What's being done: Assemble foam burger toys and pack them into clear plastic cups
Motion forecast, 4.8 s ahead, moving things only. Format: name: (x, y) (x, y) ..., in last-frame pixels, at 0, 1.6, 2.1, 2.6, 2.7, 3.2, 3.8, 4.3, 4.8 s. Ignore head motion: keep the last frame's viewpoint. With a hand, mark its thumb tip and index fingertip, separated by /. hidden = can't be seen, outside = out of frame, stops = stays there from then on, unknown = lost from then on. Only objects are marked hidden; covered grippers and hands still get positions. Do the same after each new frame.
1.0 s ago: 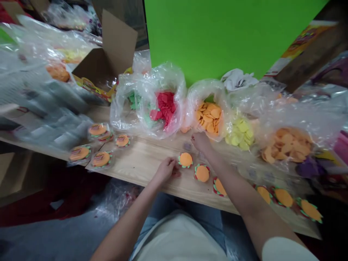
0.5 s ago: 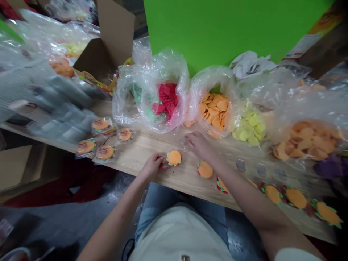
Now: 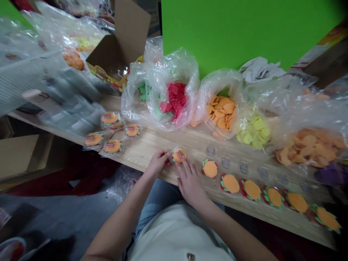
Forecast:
foam burger in clear plastic case: (179, 155) hidden hidden hidden (191, 212) (198, 218) (191, 217) (193, 229) (195, 227)

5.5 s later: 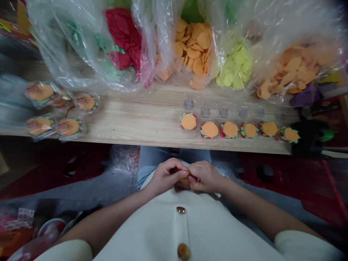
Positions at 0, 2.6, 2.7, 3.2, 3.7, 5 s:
foam burger in clear plastic case: (183, 181) (220, 131) (223, 132) (219, 127) (192, 123) (136, 140)
left hand: (188, 173)/(186, 174) (214, 121)/(222, 121) (218, 124)/(220, 118) (213, 118)/(219, 118) (187, 118)/(193, 111) (105, 137)/(124, 130)
right hand: (190, 177)/(193, 181) outside/(343, 160) (343, 158)/(337, 161) (265, 148)/(260, 141) (202, 139)/(214, 121) (144, 156)/(141, 154)

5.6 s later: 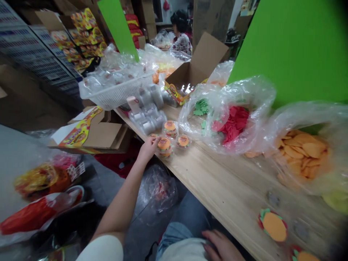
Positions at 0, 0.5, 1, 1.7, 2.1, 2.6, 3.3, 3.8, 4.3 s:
foam burger in clear plastic case: (273, 225) (273, 225) (273, 225) (273, 225) (273, 225) (273, 221) (253, 211) (250, 233) outside
foam burger in clear plastic case: (153, 137) (152, 141) (193, 170) (182, 136) stops
left hand: (157, 139)/(156, 142) (152, 140)/(150, 142) (187, 169)/(184, 162) (170, 157)/(166, 154) (170, 160)/(168, 156) (267, 220)/(265, 222) (250, 203)/(245, 205) (249, 223)/(243, 221) outside

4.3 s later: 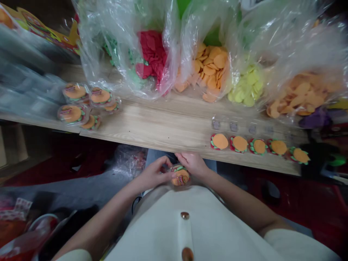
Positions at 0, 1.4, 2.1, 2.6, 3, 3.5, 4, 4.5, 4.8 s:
foam burger in clear plastic case: (180, 176) (179, 183) (179, 184) (178, 181) (178, 173) (179, 155) (182, 148) (179, 158) (180, 152)
left hand: (177, 176)/(174, 170) (177, 172)/(175, 177) (179, 177)/(183, 176) (179, 167)/(178, 172) (176, 173)/(177, 161) (181, 159)/(173, 146) (183, 151)/(177, 140) (181, 152)/(179, 147) (181, 147)/(176, 139)
right hand: (176, 154)/(180, 163) (187, 179)/(190, 182) (188, 183)/(189, 184) (186, 173)/(190, 179) (187, 165)/(189, 171) (187, 142)/(185, 151) (190, 132)/(187, 142) (180, 137)/(181, 148) (188, 135)/(187, 147)

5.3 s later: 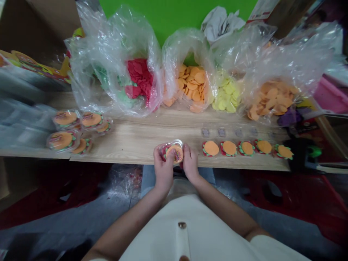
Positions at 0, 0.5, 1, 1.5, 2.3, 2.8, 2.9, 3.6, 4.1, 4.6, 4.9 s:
foam burger in clear plastic case: (174, 154) (172, 169) (174, 202) (176, 207) (176, 195) (178, 182) (179, 183) (176, 192) stops
left hand: (173, 151)/(167, 146) (174, 162)/(171, 155) (176, 187)/(177, 187) (176, 193)/(177, 190) (170, 184)/(169, 185) (168, 182)/(167, 183) (170, 182)/(169, 182) (170, 179)/(171, 183) (170, 177)/(175, 177) (170, 183)/(174, 180) (172, 179)/(173, 178)
right hand: (187, 144)/(181, 153) (181, 153)/(183, 160) (180, 190)/(185, 194) (184, 195)/(188, 202) (180, 178)/(186, 189) (187, 165)/(190, 177) (187, 167)/(190, 178) (181, 176)/(186, 187) (181, 173)/(185, 180) (184, 179)/(187, 187) (180, 179)/(186, 181)

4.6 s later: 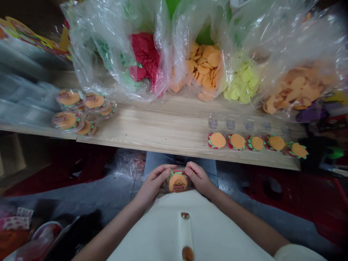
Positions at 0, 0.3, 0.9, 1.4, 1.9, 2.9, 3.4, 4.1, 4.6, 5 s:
foam burger in clear plastic case: (178, 182) (178, 180) (173, 174) (173, 182) (173, 171) (171, 158) (178, 174) (174, 184) (175, 167) (179, 157)
left hand: (172, 170)/(175, 168) (173, 167)/(174, 166) (167, 165)/(167, 165) (168, 168)/(168, 171) (164, 170)/(163, 170) (167, 153)/(164, 150) (174, 166)/(176, 162) (175, 173)/(177, 172) (168, 159)/(168, 160) (177, 158)/(174, 149)
right hand: (185, 168)/(188, 176) (182, 167)/(188, 170) (179, 164)/(183, 169) (180, 170)/(186, 176) (184, 161)/(187, 169) (181, 150)/(182, 159) (189, 167)/(194, 177) (184, 178)/(189, 187) (186, 159)/(186, 168) (189, 147)/(187, 155)

